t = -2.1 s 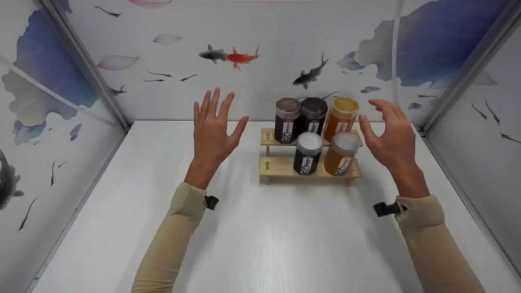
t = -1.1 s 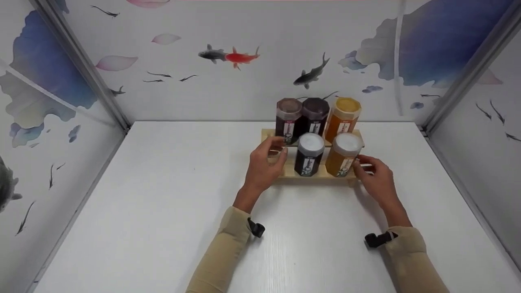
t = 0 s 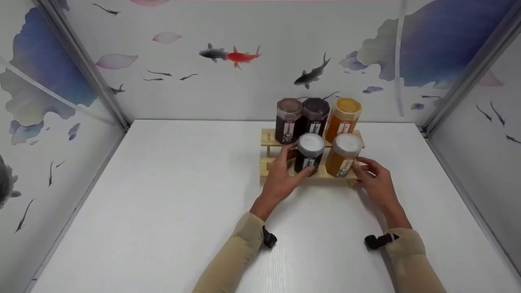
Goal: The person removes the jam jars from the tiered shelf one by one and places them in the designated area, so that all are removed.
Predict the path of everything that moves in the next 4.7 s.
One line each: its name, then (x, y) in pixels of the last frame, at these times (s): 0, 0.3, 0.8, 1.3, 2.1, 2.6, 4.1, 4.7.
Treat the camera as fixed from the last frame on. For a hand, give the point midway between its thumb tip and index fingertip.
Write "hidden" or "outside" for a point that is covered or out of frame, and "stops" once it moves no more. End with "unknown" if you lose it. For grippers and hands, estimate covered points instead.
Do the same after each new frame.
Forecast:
dark jam jar with white lid: (309, 155) (308, 156) (307, 156) (303, 156) (266, 134) (250, 132) (242, 141) (243, 140)
left hand: (310, 157) (308, 156) (310, 157) (303, 158) (268, 137) (252, 134) (243, 140) (290, 136)

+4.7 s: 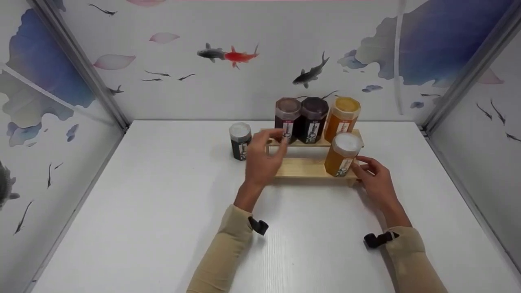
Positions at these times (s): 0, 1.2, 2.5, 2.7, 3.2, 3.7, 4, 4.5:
amber jam jar with white lid: (343, 155) (341, 154) (303, 139) (277, 133) (226, 128) (215, 140) stops
left hand: (289, 136) (348, 150) (305, 135) (279, 130) (228, 123) (217, 134) stops

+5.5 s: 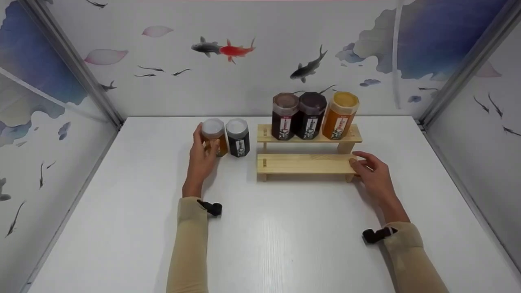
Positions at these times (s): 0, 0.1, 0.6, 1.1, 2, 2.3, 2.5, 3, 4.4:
dark red jam jar with brownish lid: (284, 116) (284, 116) (284, 116) (284, 116) (281, 117) (278, 120) (273, 123) (245, 135) (240, 156)
left hand: (215, 133) (215, 132) (224, 115) (278, 117) (286, 122) (282, 122) (275, 125) (251, 135) (247, 152)

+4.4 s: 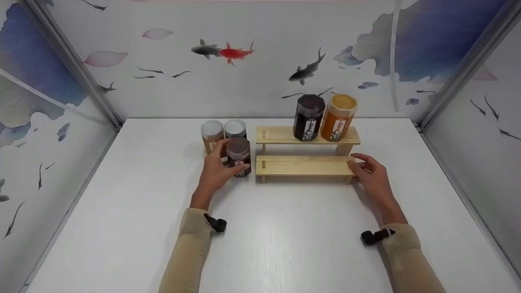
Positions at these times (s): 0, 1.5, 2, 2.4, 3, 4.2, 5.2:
dark purple jam jar with dark lid: (309, 118) (309, 118) (308, 117) (307, 117) (299, 125) (228, 126) (208, 146)
left hand: (246, 154) (275, 132) (307, 118) (312, 116) (304, 124) (231, 125) (211, 143)

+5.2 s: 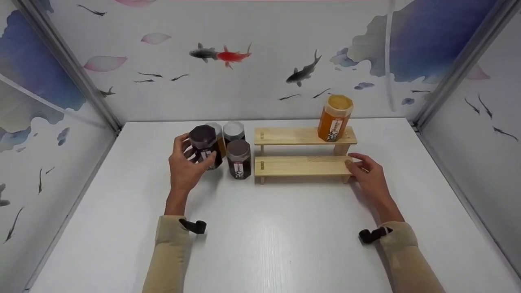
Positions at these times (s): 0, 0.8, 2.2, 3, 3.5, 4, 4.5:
dark purple jam jar with dark lid: (207, 147) (213, 160) (220, 157) stops
orange jam jar with yellow lid: (335, 118) (335, 118) (335, 118) (335, 118) (334, 118) (332, 119) (307, 127)
left hand: (210, 145) (217, 156) (246, 135) (326, 130) (336, 119) (335, 120) (310, 126)

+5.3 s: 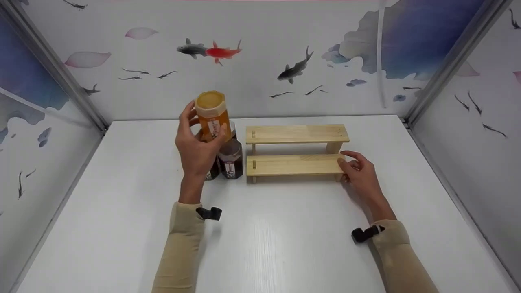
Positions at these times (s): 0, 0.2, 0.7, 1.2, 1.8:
orange jam jar with yellow lid: (213, 116) (197, 122) (174, 126) (171, 140) (178, 155)
left hand: (216, 117) (199, 120) (175, 125) (173, 134) (179, 151)

